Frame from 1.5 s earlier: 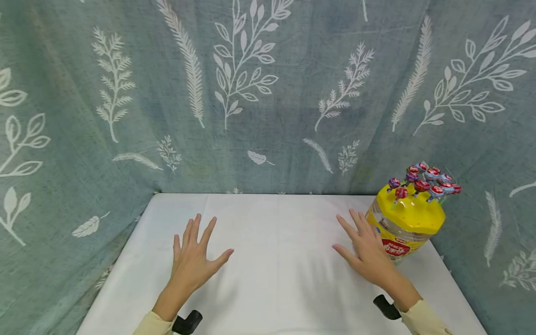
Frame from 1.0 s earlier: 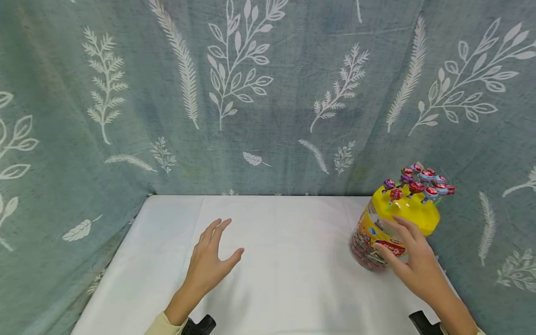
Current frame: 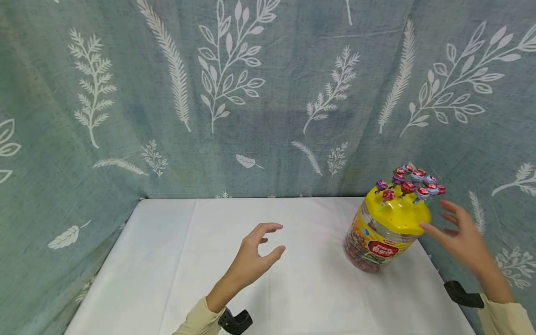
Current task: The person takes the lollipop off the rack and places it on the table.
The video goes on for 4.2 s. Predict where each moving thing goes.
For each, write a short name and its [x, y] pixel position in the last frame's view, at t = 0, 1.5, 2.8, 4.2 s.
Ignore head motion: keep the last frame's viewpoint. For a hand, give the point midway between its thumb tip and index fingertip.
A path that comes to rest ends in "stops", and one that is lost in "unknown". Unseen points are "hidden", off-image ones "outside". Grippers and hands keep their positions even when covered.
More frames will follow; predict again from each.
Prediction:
red lollipop with green stick: [388, 196] [388, 196] [358, 193] [266, 203]
left hand: [274, 237] [365, 202] [345, 195] [259, 205]
right hand: [420, 210] [406, 205] stops

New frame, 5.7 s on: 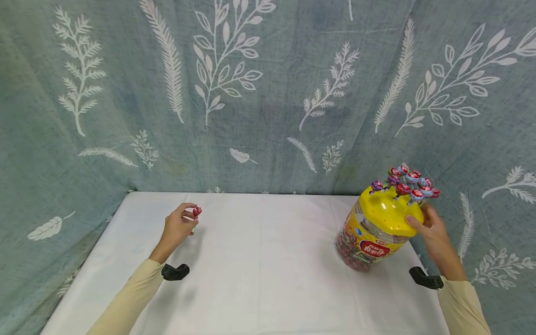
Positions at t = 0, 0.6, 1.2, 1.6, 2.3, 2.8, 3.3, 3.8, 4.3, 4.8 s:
red lollipop with green stick: [197, 213] [185, 228] stops
left hand: [189, 212] [175, 228] [185, 219] [208, 207] [243, 200] [273, 194] [302, 195] [329, 191] [356, 189] [365, 186]

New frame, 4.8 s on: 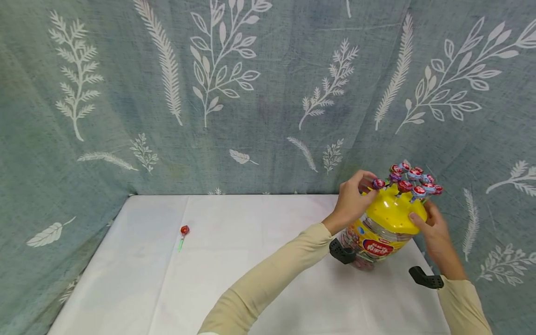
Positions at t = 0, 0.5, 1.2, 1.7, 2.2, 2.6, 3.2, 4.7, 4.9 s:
purple lollipop with yellow stick: [378, 185] [370, 173] [335, 175] [313, 178] [283, 187] [259, 193] [227, 203] [201, 226] [200, 227]
left hand: [367, 184] [360, 173] [327, 174] [304, 179] [275, 187] [250, 193] [220, 202] [190, 227] [189, 228]

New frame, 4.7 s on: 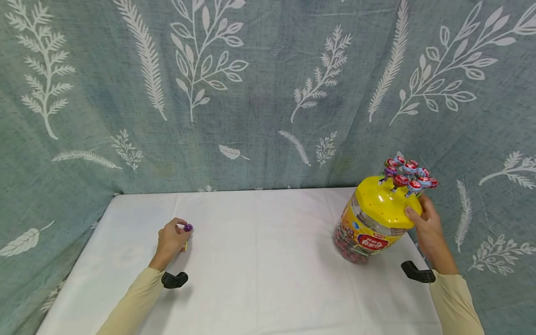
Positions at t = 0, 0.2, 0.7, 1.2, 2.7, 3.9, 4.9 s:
left hand: [180, 227] [179, 228] [186, 219] [207, 208] [277, 191] [339, 176] [379, 173]

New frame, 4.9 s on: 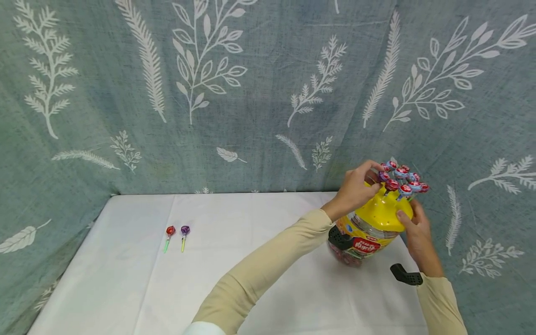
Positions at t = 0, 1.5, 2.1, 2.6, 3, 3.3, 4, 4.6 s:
purple lollipop with yellow stick: [384, 177] [335, 185] [307, 198] [283, 211] [264, 215] [252, 217] [221, 220] [209, 225]
left hand: [371, 176] [326, 186] [298, 198] [274, 211] [256, 214] [244, 215] [215, 218] [201, 222]

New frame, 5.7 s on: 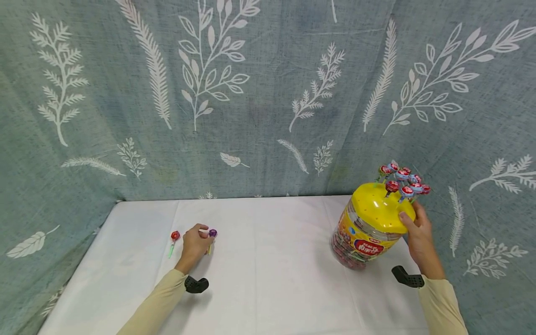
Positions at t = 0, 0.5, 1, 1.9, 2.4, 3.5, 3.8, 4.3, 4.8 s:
left hand: [201, 232] [202, 224] [220, 217] [268, 203] [293, 196] [343, 191] [357, 188] [379, 187] [380, 187]

